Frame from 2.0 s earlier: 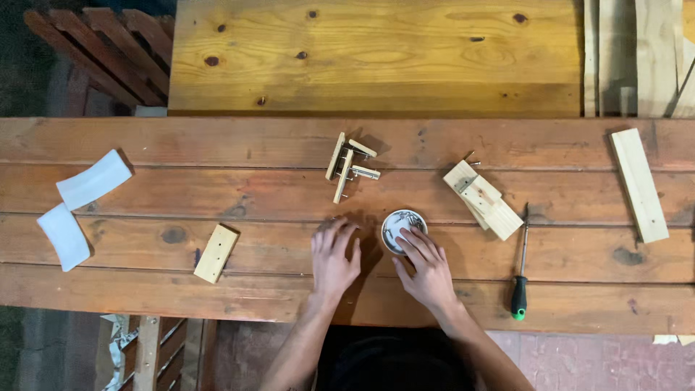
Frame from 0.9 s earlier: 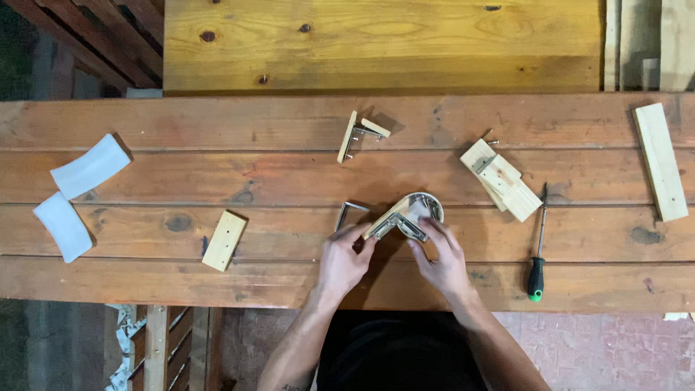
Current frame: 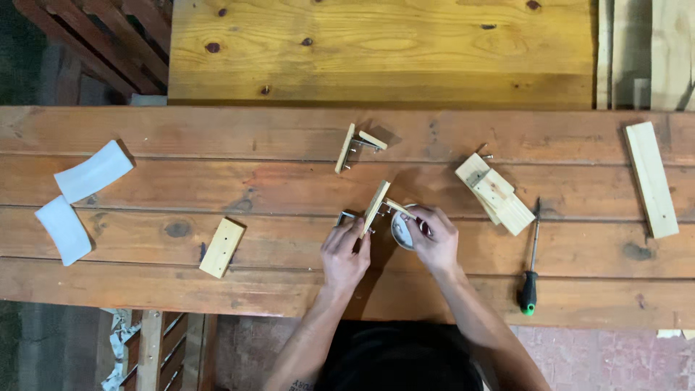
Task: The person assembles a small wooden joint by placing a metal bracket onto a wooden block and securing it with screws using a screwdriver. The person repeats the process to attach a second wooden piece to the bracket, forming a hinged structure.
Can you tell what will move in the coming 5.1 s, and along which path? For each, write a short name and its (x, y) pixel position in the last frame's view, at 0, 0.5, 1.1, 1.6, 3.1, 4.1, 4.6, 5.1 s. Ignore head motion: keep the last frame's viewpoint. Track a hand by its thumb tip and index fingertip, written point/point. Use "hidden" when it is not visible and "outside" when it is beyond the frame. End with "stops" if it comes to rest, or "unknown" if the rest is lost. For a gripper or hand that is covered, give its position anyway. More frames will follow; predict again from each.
assembled wooden corner joint: (383, 206) (362, 171) (358, 163) stops
small wooden block: (494, 188) (494, 188) (494, 188) (494, 188) (469, 211) (397, 265) (390, 264) (389, 265)
metal angle bracket: (344, 214) (344, 214) (344, 214) (344, 214) (344, 214) (344, 215) (358, 224) (345, 229)
left hand: (366, 230)/(365, 223) (351, 202)/(347, 188) (362, 228)/(347, 197) (399, 282)/(386, 240) (428, 255)/(427, 231) (345, 231)/(341, 223) (355, 243)/(352, 239) (343, 246)/(342, 252)
right hand: (409, 214)/(410, 210) (392, 180)/(386, 171) (390, 205)/(394, 187) (396, 278)/(403, 245) (460, 221)/(474, 207) (394, 276)/(396, 266) (383, 265)/(383, 259) (382, 253)/(382, 245)

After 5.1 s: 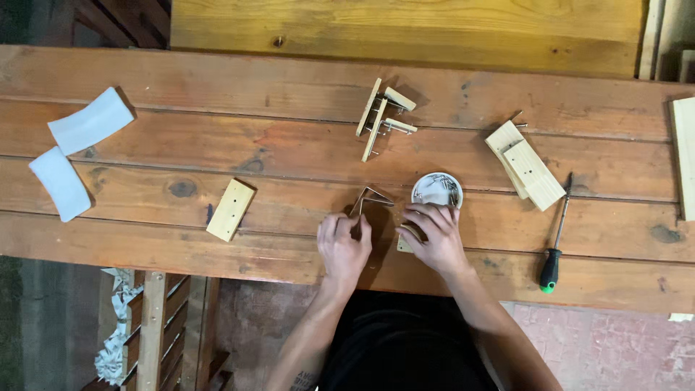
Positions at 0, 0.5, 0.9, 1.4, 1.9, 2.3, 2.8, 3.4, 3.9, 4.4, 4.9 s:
metal angle bracket: (364, 200) (401, 238) (405, 245) (406, 249) stops
left hand: (360, 217)/(359, 223) (392, 243)/(383, 245) (398, 257)/(396, 235) (402, 254)/(402, 245) stops
right hand: (401, 227)/(402, 218) (420, 247)/(417, 242) (417, 253)/(418, 244) (417, 256)/(416, 247) (417, 256)/(417, 250) (417, 255)/(417, 249) (416, 255)/(417, 250) (416, 253)/(419, 247) (422, 202)/(422, 200) (426, 247)/(417, 241) (424, 253)/(420, 253)

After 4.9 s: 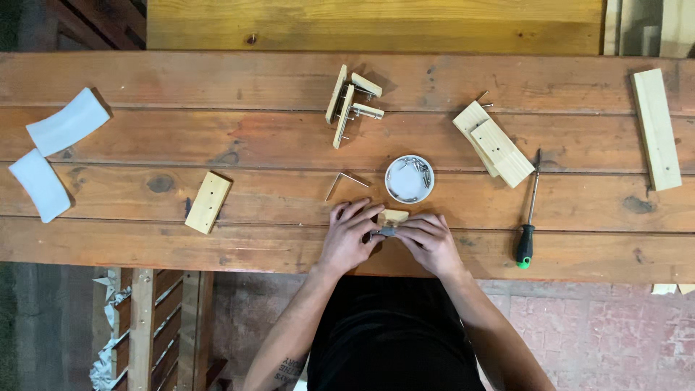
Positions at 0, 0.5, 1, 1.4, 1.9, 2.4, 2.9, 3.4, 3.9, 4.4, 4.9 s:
black and green screwdriver: (528, 230) (528, 230) (528, 230) (528, 230) (528, 230) (528, 230) (528, 230) (504, 242) (412, 232) (422, 229) (460, 236)
left hand: (384, 238)/(380, 229) (386, 236)/(379, 229) (386, 237)/(380, 229) (385, 237)/(379, 228) (385, 237)/(379, 229) (388, 236)/(383, 231) (391, 234)/(388, 232) (390, 232)/(386, 232) (381, 238)/(376, 232) (379, 239)/(379, 219) (382, 267)/(377, 260)
right hand: (400, 233)/(395, 233) (395, 233)/(391, 231) (395, 233)/(395, 231) (396, 234)/(394, 231) (393, 233)/(393, 231) (432, 248)/(432, 241) (507, 236)/(531, 225) (498, 247)/(516, 231) (404, 245)/(413, 228) (421, 244)/(423, 240) (459, 259)/(485, 249)

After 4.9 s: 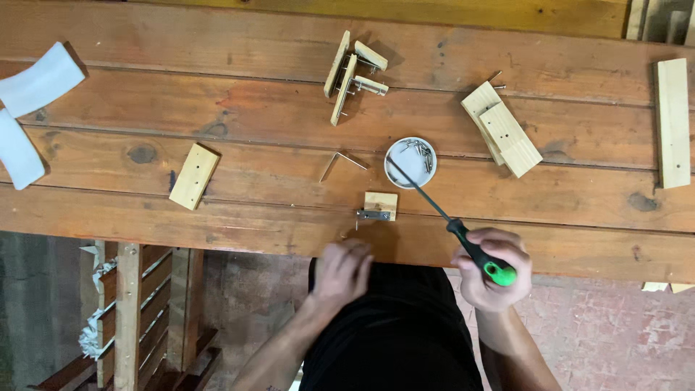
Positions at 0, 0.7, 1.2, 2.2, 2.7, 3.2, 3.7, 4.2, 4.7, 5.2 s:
black and green screwdriver: (458, 229) (445, 246) (444, 246) (428, 240) (425, 243) (429, 237) (426, 235) (432, 241) (435, 241) (435, 236)
left hand: (374, 254)/(369, 247) (370, 232)/(379, 210) stops
right hand: (456, 254)/(484, 245) (457, 272)/(468, 249) (454, 270)/(450, 247) (474, 271)/(442, 236) (431, 265)/(434, 248) (437, 251)/(435, 236) (447, 246)/(433, 235) (457, 258)/(439, 244) (450, 251)/(444, 248) (450, 240)/(448, 234)

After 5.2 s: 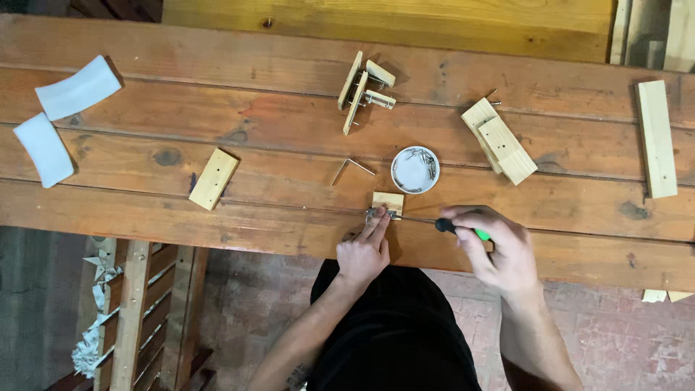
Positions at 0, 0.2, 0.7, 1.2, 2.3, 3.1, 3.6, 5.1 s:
black and green screwdriver: (443, 225) (446, 225) (443, 224) (442, 235) (443, 234) (446, 235) (448, 243) (462, 188)
right hand: (457, 226)/(455, 221) (479, 236)/(463, 231) (461, 226)/(461, 215) (467, 247)/(454, 235) (452, 239)/(458, 238) (457, 240)/(449, 229) (471, 240)/(472, 256) (397, 218)/(394, 214)

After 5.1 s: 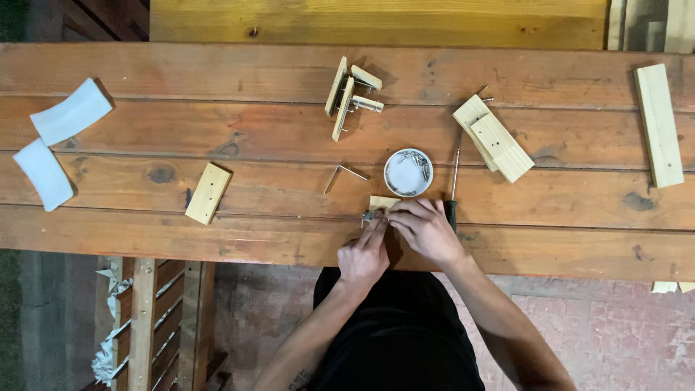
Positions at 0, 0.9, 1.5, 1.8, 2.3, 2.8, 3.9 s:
left hand: (379, 232)/(385, 219) (379, 241)/(389, 217) (378, 238)/(389, 217) (378, 237)/(388, 215) (378, 238)/(388, 217) (377, 250)/(390, 230) (370, 220)/(374, 207)
right hand: (393, 223)/(389, 219) (414, 199)/(411, 195) (416, 188)/(418, 178) (412, 194)/(415, 183) (406, 189)/(405, 187) (400, 214)/(399, 210) (377, 218)/(375, 220)

